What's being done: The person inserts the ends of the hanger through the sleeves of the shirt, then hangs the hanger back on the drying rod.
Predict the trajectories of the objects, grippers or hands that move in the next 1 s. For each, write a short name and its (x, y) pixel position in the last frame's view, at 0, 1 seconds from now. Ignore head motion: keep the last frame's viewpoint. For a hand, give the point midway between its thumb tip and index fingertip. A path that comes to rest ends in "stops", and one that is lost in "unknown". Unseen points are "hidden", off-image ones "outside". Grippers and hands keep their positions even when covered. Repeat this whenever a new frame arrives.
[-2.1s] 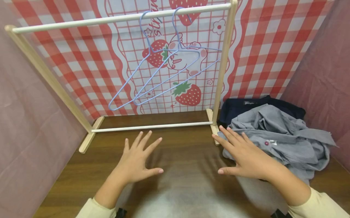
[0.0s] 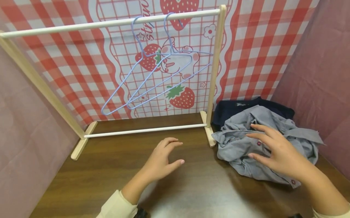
left hand: (186, 151) (214, 148)
right hand: (248, 146) (279, 136)

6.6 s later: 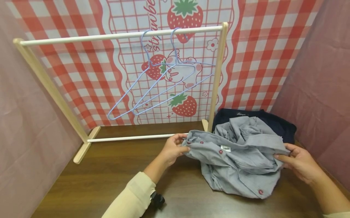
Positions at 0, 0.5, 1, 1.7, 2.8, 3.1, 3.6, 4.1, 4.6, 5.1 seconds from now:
gray button-up shirt: (242, 157) (233, 157) (221, 158) (208, 159) (190, 161) (183, 162) (174, 163) (174, 163) (179, 161) (187, 159)
left hand: (192, 143) (183, 142) (172, 143) (160, 144) (139, 146) (132, 146) (120, 144) (123, 143) (124, 141) (138, 140)
right hand: (276, 152) (262, 152) (249, 153) (234, 154) (211, 155) (203, 154) (196, 152) (202, 149) (211, 142) (227, 133)

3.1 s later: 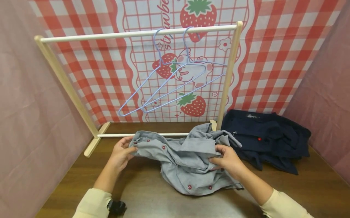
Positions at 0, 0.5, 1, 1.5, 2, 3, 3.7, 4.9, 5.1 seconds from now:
gray button-up shirt: (190, 162) (181, 162) (182, 162) (186, 161) (195, 159) (199, 163) (199, 163) (202, 159) (203, 156)
left hand: (140, 144) (129, 141) (132, 140) (133, 138) (147, 138) (156, 145) (166, 135) (164, 122) (166, 118)
right hand: (211, 155) (204, 153) (211, 150) (220, 143) (237, 135) (241, 142) (231, 143) (248, 124) (253, 117)

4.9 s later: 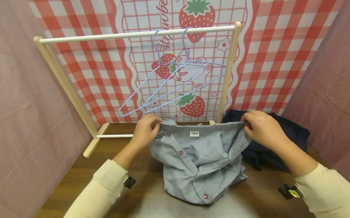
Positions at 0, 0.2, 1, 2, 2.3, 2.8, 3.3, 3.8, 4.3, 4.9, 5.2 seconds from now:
gray button-up shirt: (201, 159) (203, 156) (205, 146) (205, 157) (205, 159) stops
left hand: (163, 123) (165, 118) (165, 109) (163, 129) (166, 133) (167, 136) (167, 138) (169, 140) (168, 141) (162, 139) (156, 135)
right hand: (247, 124) (252, 117) (257, 99) (253, 120) (252, 124) (249, 127) (247, 130) (242, 128) (244, 127) (245, 130) (246, 130)

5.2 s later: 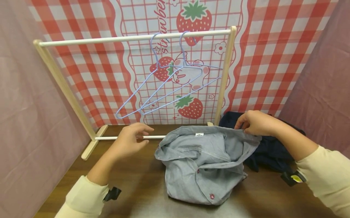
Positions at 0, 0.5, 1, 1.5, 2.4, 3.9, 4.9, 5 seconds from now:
light purple wire hanger: (160, 87) (160, 87) (160, 87) (160, 87) (159, 86) (141, 101) (135, 129) (135, 131)
left hand: (154, 136) (147, 123) (143, 106) (141, 91) (139, 86) (117, 104) (113, 133) (113, 135)

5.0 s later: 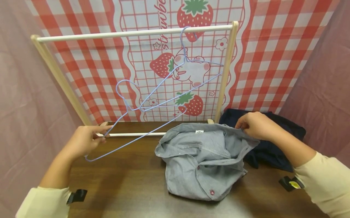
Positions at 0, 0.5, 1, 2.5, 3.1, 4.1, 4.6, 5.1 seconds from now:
gray button-up shirt: (204, 159) (204, 159) (205, 159) (206, 157) (209, 158) stops
light purple wire hanger: (135, 128) (140, 134) (153, 139) (186, 143) (193, 145) (193, 147) (191, 145) (187, 142)
left hand: (113, 133) (115, 140) (127, 142) (165, 141) (172, 140) (171, 146) (168, 146) (163, 147)
right hand: (243, 129) (242, 129) (245, 129) (228, 124) (204, 129) (211, 135) (247, 123) (252, 125)

